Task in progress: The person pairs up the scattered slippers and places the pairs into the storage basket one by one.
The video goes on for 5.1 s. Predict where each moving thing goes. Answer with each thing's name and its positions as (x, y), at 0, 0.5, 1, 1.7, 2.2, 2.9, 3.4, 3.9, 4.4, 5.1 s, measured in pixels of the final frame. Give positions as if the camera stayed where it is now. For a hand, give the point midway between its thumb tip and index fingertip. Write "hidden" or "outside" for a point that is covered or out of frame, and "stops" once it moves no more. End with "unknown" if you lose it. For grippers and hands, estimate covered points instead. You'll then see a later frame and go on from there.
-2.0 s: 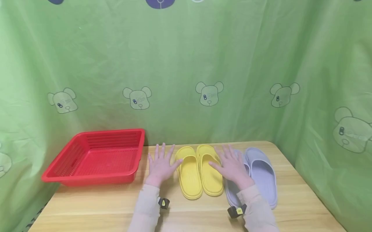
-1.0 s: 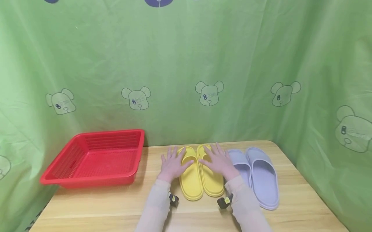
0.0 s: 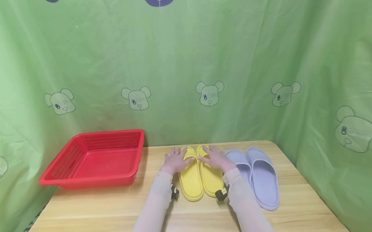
yellow slipper: (190, 173) (190, 173) (190, 176) (186, 176) (184, 173) (183, 172) (182, 173) (178, 171) (176, 165) (174, 157)
yellow slipper: (212, 171) (212, 172) (212, 174) (211, 176) (212, 176) (216, 174) (216, 173) (215, 172) (214, 167) (217, 162)
left hand: (199, 151) (200, 152) (199, 153) (195, 153) (192, 151) (191, 151) (187, 153) (184, 151) (179, 147) (176, 142)
right hand: (209, 151) (210, 151) (210, 154) (211, 153) (214, 153) (222, 152) (222, 153) (222, 151) (227, 147) (232, 144)

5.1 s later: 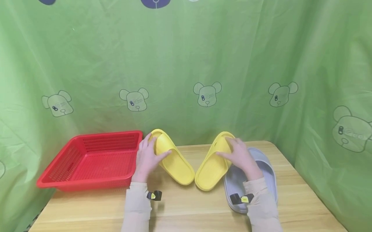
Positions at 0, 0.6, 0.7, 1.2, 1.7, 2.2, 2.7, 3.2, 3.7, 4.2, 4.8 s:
yellow slipper: (171, 159) (169, 152) (169, 152) (167, 148) (165, 146) (168, 145) (171, 145) (172, 145) (175, 146) (178, 147) (181, 147)
yellow slipper: (214, 162) (216, 159) (216, 159) (215, 155) (213, 152) (212, 150) stops
left hand: (174, 144) (169, 140) (168, 140) (164, 138) (162, 138) (165, 139) (168, 139) (170, 139) (172, 140) (176, 141) (179, 142)
right hand: (230, 144) (233, 142) (233, 142) (233, 140) (233, 139) (232, 138) (230, 137) (231, 136) (229, 137) (227, 138) (226, 137)

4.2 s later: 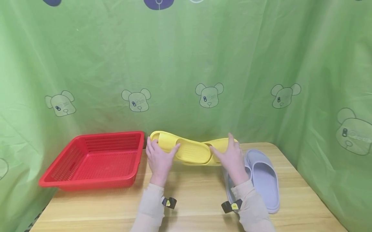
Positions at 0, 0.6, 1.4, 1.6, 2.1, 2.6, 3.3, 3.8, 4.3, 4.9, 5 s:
yellow slipper: (180, 148) (183, 148) (192, 145) (195, 147) (195, 149) (194, 152) (195, 155) stops
yellow slipper: (214, 150) (214, 150) (223, 149) stops
left hand: (178, 142) (181, 143) (190, 142) (191, 144) (191, 147) (193, 150) (194, 154) (196, 155) stops
right hand: (229, 139) (228, 139) (239, 137) (242, 137) (241, 139) stops

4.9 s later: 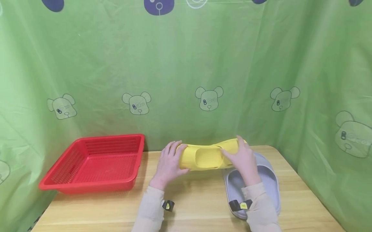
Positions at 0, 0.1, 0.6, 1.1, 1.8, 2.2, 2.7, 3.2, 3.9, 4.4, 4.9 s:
yellow slipper: (196, 157) (197, 157) (198, 157) (198, 158) (192, 157) (188, 155) (186, 156) stops
yellow slipper: (223, 155) (223, 155) (224, 155) (222, 155) (217, 154) (211, 154) (210, 156) (210, 157) (209, 158) stops
left hand: (197, 157) (197, 157) (198, 158) (199, 157) (193, 156) (188, 155) stops
right hand: (238, 141) (239, 142) (239, 141) (237, 142) (231, 145) (226, 148) (223, 155) (223, 156) (222, 156) (220, 157) (218, 158)

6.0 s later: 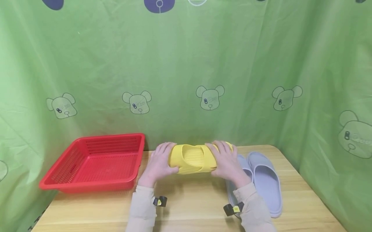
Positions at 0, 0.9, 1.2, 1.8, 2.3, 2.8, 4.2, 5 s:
yellow slipper: (185, 157) (174, 155) (168, 153) (163, 148) (152, 145) (141, 144) (110, 143) (102, 144)
yellow slipper: (205, 158) (195, 155) (190, 151) (185, 145) (174, 140) (163, 139) (133, 139) (124, 142)
left hand: (187, 155) (177, 154) (172, 152) (166, 149) (155, 145) (143, 144) (111, 142) (103, 142)
right hand: (218, 156) (209, 156) (206, 154) (201, 154) (198, 156) (191, 160) (173, 178) (153, 183)

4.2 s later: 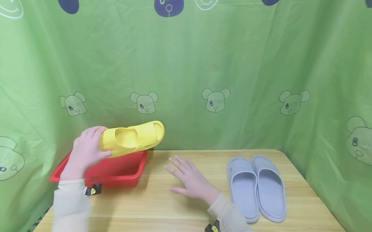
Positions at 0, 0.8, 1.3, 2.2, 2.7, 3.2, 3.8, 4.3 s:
yellow slipper: (118, 140) (110, 141) (104, 141) (100, 145) (104, 146) (108, 148) stops
yellow slipper: (139, 137) (131, 140) (124, 141) (120, 147) (122, 150) (124, 152) stops
left hand: (119, 140) (111, 140) (105, 140) (103, 142) (108, 141) (113, 144) stops
right hand: (177, 177) (157, 181) unknown

